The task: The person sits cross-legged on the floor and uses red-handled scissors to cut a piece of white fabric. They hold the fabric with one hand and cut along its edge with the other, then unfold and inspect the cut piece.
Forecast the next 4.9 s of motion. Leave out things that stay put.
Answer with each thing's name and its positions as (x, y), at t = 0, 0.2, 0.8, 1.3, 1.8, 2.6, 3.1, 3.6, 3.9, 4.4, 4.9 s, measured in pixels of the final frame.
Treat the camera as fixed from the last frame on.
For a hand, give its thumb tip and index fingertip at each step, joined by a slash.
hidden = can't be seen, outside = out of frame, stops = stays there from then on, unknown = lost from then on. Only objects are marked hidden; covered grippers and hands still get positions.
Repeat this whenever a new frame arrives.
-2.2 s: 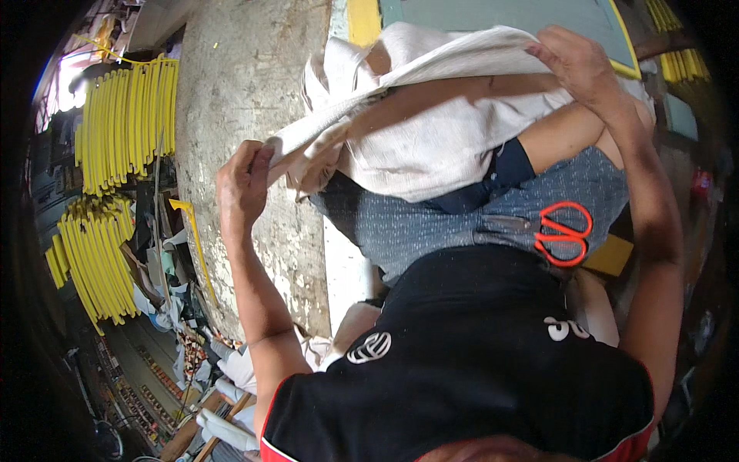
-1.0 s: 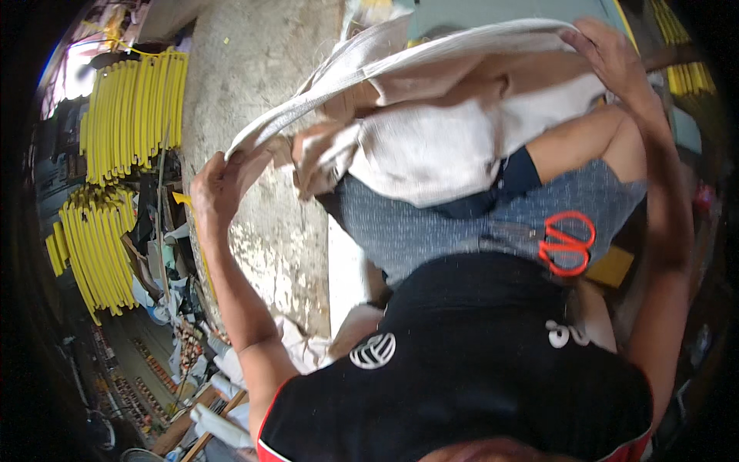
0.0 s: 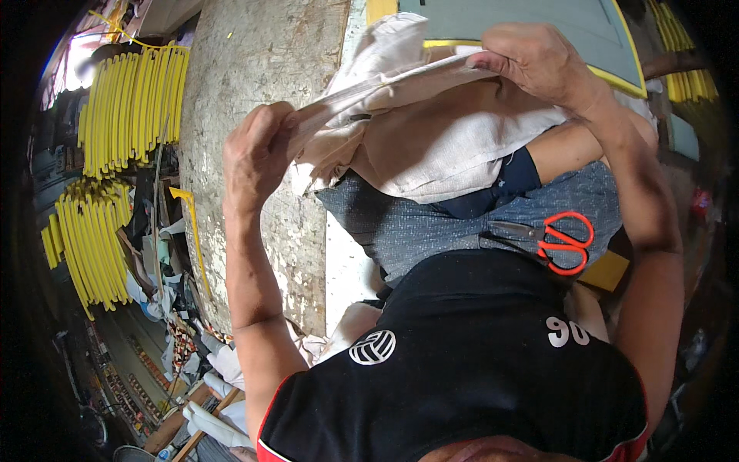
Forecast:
large white fabric piece: (445, 127) (440, 124) (460, 116) (452, 125) (459, 106) (452, 124) (468, 121) (458, 125) (463, 133) (472, 108) (466, 102)
white fabric strip: (321, 139) (321, 132) (305, 138) (300, 143) (308, 132) (297, 141) (320, 152) (308, 152) (293, 152) (313, 137) (300, 154)
left hand: (293, 117)/(288, 112) (295, 105)/(290, 103) (226, 152)/(231, 153) (356, 107)/(345, 91) (286, 97)/(273, 111) (366, 147)/(349, 121) (310, 128)/(302, 135) (254, 165)/(256, 164) (368, 128)/(352, 107) (286, 100)/(287, 104) (217, 161)/(218, 165)
right hand: (465, 77)/(488, 63) (454, 75)/(480, 59) (577, 40)/(575, 38) (440, 77)/(436, 56) (480, 23)/(488, 15) (481, 98)/(481, 75) (502, 53)/(502, 46) (552, 52)/(560, 50) (455, 108)/(457, 88) (505, 19)/(509, 18) (566, 41)/(566, 34)

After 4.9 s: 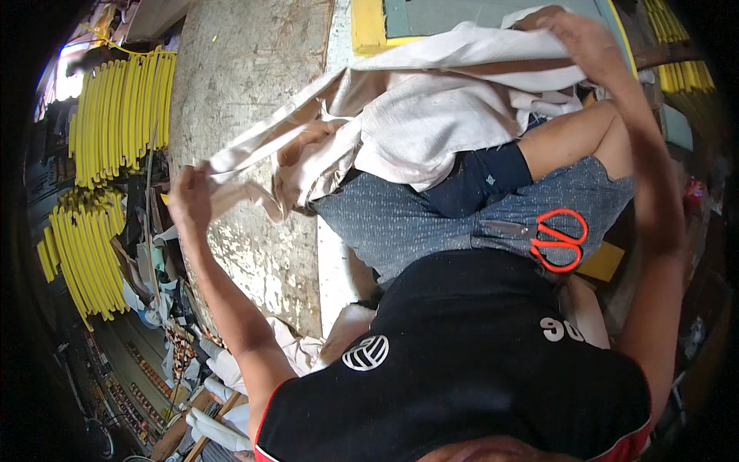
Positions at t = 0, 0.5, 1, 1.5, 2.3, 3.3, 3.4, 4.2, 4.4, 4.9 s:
large white fabric piece: (456, 98) (435, 103) (439, 73) (441, 91) (438, 101) (458, 70) (464, 69) (463, 82) (446, 82) (450, 93)
white fabric strip: (289, 156) (282, 152) (274, 150) (282, 152) (278, 158) (280, 142) (280, 141) (331, 158) (304, 137) (290, 141)
left hand: (206, 167)/(207, 170) (345, 86)/(333, 79) (213, 110)/(209, 117) (227, 156)/(222, 160) (352, 96)/(341, 103) (154, 150)/(165, 153) (153, 159)/(165, 163) (324, 108)/(328, 110) (228, 114)/(235, 118) (219, 156)/(218, 160)
right hand: (558, 34)/(559, 28) (409, 70)/(415, 62) outside (537, 28)/(545, 25) (432, 67)/(434, 59) (576, 8)/(582, 11) (568, 16)/(575, 18) (423, 106)/(439, 90) (494, 45)/(506, 47) (539, 49)/(552, 47)

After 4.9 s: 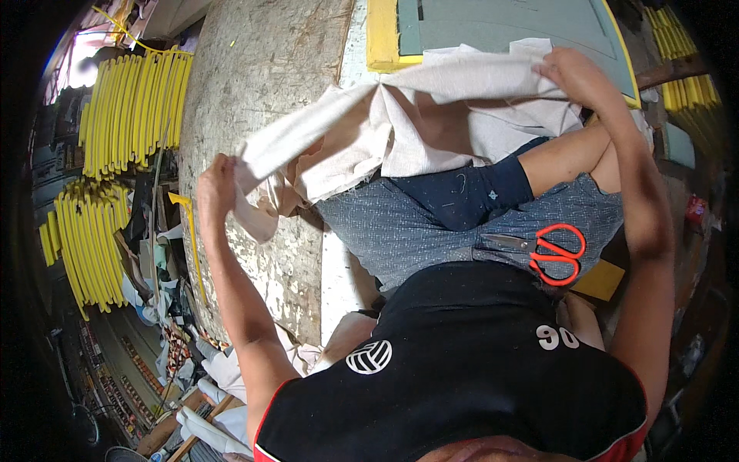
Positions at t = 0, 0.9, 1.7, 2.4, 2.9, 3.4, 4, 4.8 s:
large white fabric piece: (456, 110) (487, 70) (412, 80) (349, 12) outside outside (469, 18) (452, 9)
white fabric strip: (300, 150) (283, 145) (289, 154) (294, 162) stops
left hand: (231, 159)/(230, 163) (232, 123)/(235, 133) (234, 6)/outside unknown
right hand: (542, 68)/(554, 67) (537, 39)/(528, 32) outside (421, 140)/(411, 104) unknown

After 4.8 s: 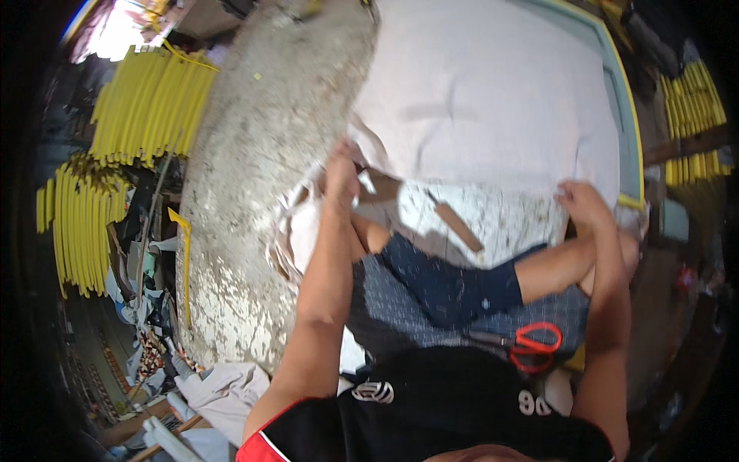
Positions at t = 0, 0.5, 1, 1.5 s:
large white fabric piece: (485, 98) (489, 84) (437, 85) (282, 158)
left hand: (354, 143)/(357, 133) (356, 140)/(361, 132) (279, 116)/(288, 107) (197, 246)/(193, 237)
right hand: (560, 197)/(563, 187) (560, 197)/(566, 180) (571, 154)/(564, 140) (340, 175)/(324, 162)

